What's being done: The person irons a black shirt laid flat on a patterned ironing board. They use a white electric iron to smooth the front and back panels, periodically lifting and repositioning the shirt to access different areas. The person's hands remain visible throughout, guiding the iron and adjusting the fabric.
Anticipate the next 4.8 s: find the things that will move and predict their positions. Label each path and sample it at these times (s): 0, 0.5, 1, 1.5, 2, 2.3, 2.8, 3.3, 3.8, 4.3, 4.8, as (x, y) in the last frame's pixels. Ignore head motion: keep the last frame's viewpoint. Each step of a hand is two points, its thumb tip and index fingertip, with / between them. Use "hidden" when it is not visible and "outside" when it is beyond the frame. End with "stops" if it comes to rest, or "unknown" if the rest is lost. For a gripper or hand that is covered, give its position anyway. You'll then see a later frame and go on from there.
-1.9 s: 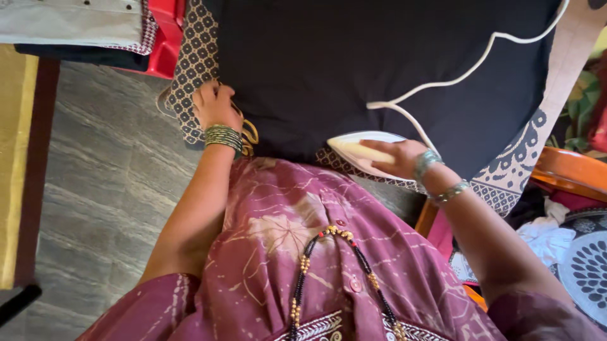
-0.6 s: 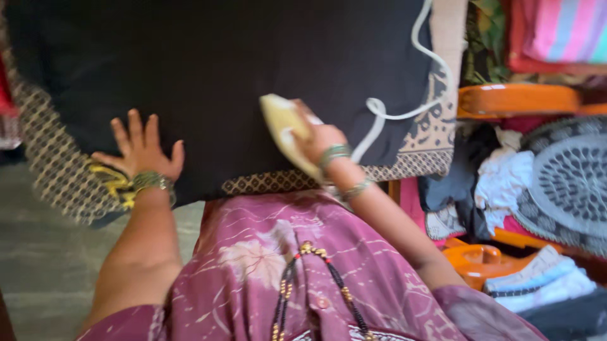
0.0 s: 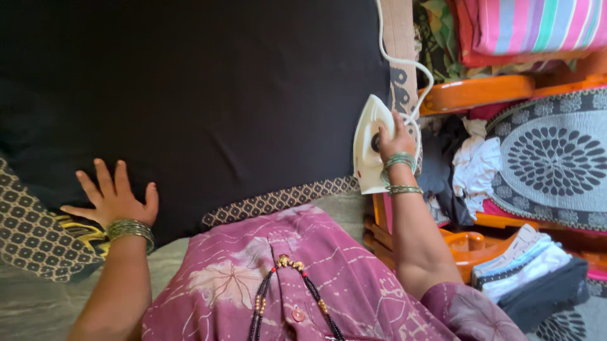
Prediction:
white electric iron: (376, 145) (355, 134) (374, 120) (389, 80) (387, 54) (389, 22) (363, 18) (318, 26) (286, 16) (241, 18) (178, 3)
left hand: (151, 187)/(119, 163) (199, 127)/(182, 105) (184, 96)/(158, 73) (174, 89)/(146, 66) (174, 88)/(144, 61) stops
right hand: (378, 127)/(394, 109) (359, 122)/(373, 98) (377, 104)/(390, 84) (392, 61)/(405, 38) (385, 35)/(396, 10) (386, 2)/outside (358, 5)/outside (315, 17)/outside (279, 11)/outside (231, 13)/outside outside

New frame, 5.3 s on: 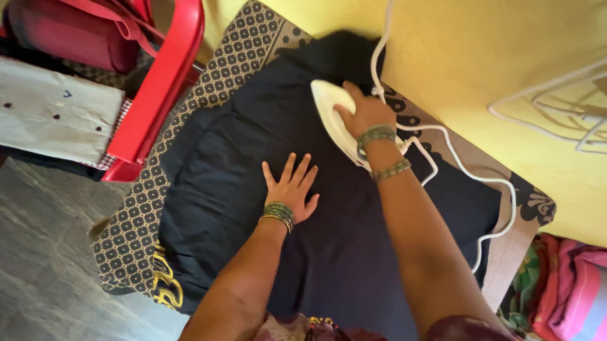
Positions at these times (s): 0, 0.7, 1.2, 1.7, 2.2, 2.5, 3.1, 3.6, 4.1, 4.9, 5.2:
white electric iron: (342, 121) (300, 125) (281, 118) (269, 115) (253, 114) (246, 141) (227, 164) (205, 177) (194, 192) (189, 191) (202, 243)
left hand: (316, 197)/(314, 168) (315, 196)/(314, 167) (313, 193)/(313, 170) (311, 194)/(311, 174) (307, 196)/(308, 180) (259, 199)/(262, 197) (168, 152)/(164, 150) (168, 154)/(166, 149) (167, 153)/(165, 146) stops
right hand: (334, 111)/(345, 87) (290, 109)/(294, 85) (271, 101)/(274, 77) (256, 101)/(259, 77) (239, 101)/(247, 76) (229, 129)/(237, 102) (213, 129)/(239, 114) (199, 141)/(228, 119) (183, 165)/(213, 137) (171, 166)/(195, 133) (179, 227)/(191, 190)

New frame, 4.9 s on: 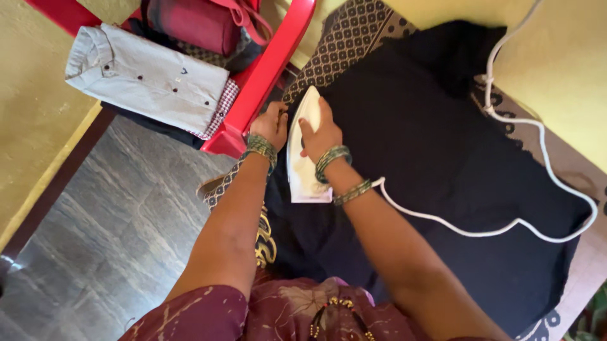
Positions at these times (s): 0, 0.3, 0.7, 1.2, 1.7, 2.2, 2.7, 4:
white electric iron: (308, 150) (313, 197) (319, 196) (342, 210) (461, 257) (446, 274) (522, 254) (559, 232)
left hand: (284, 115)/(282, 108) (284, 115)/(282, 106) (279, 122)/(282, 110) (311, 157)/(312, 138) (336, 172)/(329, 139) (392, 175)/(388, 146) (398, 175)/(394, 146) (397, 172)/(390, 144)
right hand: (300, 124)/(321, 99) (298, 179)/(308, 149) (302, 183)/(306, 152) (337, 202)/(340, 173) (472, 245)/(495, 226) (451, 266)/(463, 242) (534, 234)/(553, 222) (575, 217)/(596, 202)

